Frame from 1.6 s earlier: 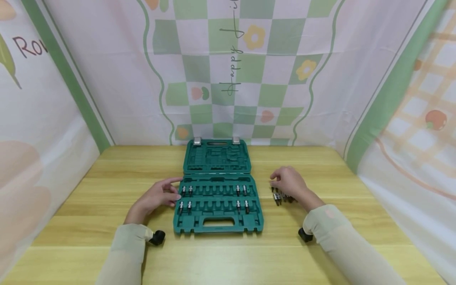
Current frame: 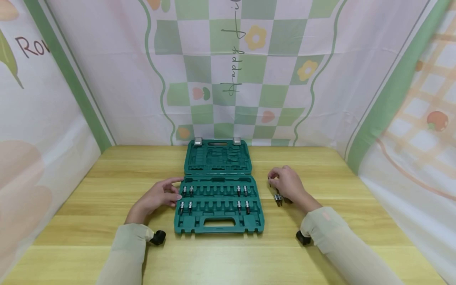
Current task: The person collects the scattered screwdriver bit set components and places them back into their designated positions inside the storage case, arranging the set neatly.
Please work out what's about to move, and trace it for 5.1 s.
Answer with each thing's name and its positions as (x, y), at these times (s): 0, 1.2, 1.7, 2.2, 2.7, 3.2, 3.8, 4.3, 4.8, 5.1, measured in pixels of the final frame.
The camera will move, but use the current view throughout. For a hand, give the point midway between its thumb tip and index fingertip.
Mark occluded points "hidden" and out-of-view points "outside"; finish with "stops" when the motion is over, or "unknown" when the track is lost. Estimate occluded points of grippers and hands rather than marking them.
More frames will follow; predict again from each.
chrome socket with black bit: (270, 183) (250, 181) (242, 185) (236, 189) (232, 190) stops
right hand: (278, 179) (258, 178) (251, 181) (245, 184) (240, 186) (240, 187) (241, 186) (248, 181) (264, 177) (271, 178)

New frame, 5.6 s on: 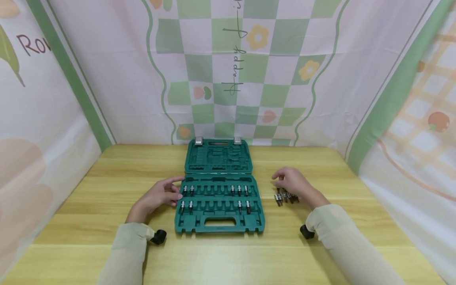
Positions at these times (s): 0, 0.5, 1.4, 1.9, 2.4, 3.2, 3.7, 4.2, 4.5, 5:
chrome socket with black bit: (278, 189) (278, 187) (275, 184) (270, 183) (264, 180) (250, 187) (243, 192) (236, 198) (233, 201) (231, 205)
right hand: (282, 180) (287, 185) (284, 185) (280, 182) (273, 178) (260, 184) (253, 189) (246, 194) (242, 197) (240, 201)

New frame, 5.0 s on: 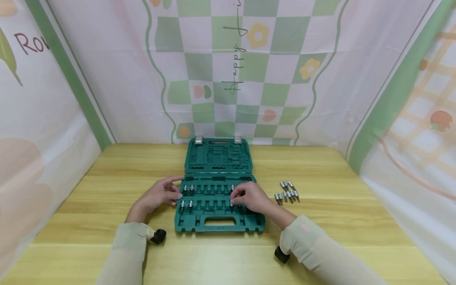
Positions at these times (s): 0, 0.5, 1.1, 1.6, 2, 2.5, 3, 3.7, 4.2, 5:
chrome socket with black bit: (276, 198) (276, 198) (276, 198) (276, 198) (276, 198) (276, 198) (276, 198) (277, 198) (276, 196) (269, 191)
right hand: (240, 201) (240, 201) (240, 201) (240, 200) (244, 192) (261, 185) (276, 188) (284, 195) (285, 197) (278, 191)

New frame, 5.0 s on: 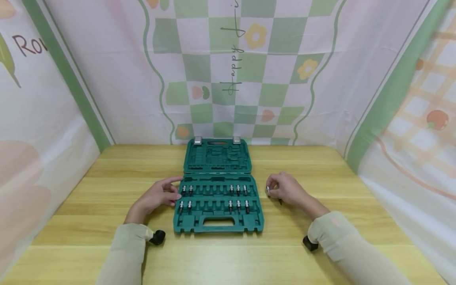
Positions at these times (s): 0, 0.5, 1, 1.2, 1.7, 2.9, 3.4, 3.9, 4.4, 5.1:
chrome socket with black bit: (268, 191) (263, 188) (259, 188) (256, 188) (245, 190) (224, 202) (222, 205) stops
right hand: (277, 191) (272, 187) (267, 185) (264, 185) (253, 187) (233, 198) (232, 200) (232, 201) (231, 201) (238, 197)

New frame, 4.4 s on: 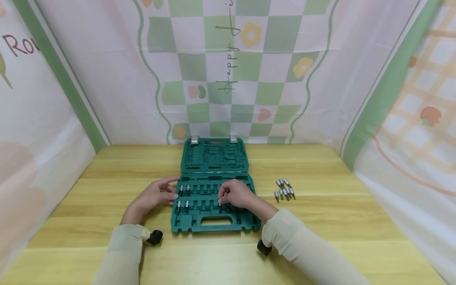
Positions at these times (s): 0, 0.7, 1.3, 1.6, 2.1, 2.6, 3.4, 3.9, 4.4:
right hand: (228, 200) (235, 195) (245, 192) (253, 189) (266, 190) (274, 192) (285, 194) (285, 194) (283, 188)

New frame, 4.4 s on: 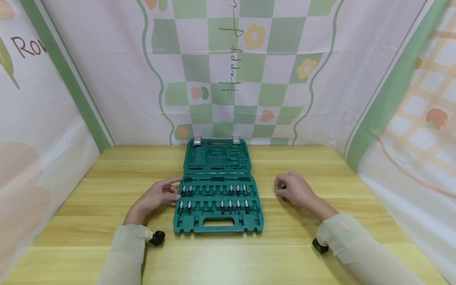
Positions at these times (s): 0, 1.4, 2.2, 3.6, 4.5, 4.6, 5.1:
chrome socket with black bit: (276, 190) (254, 176) (237, 183) (225, 189) stops
right hand: (286, 190) (263, 173) (247, 179) (233, 186) (237, 181) (239, 180) (254, 178)

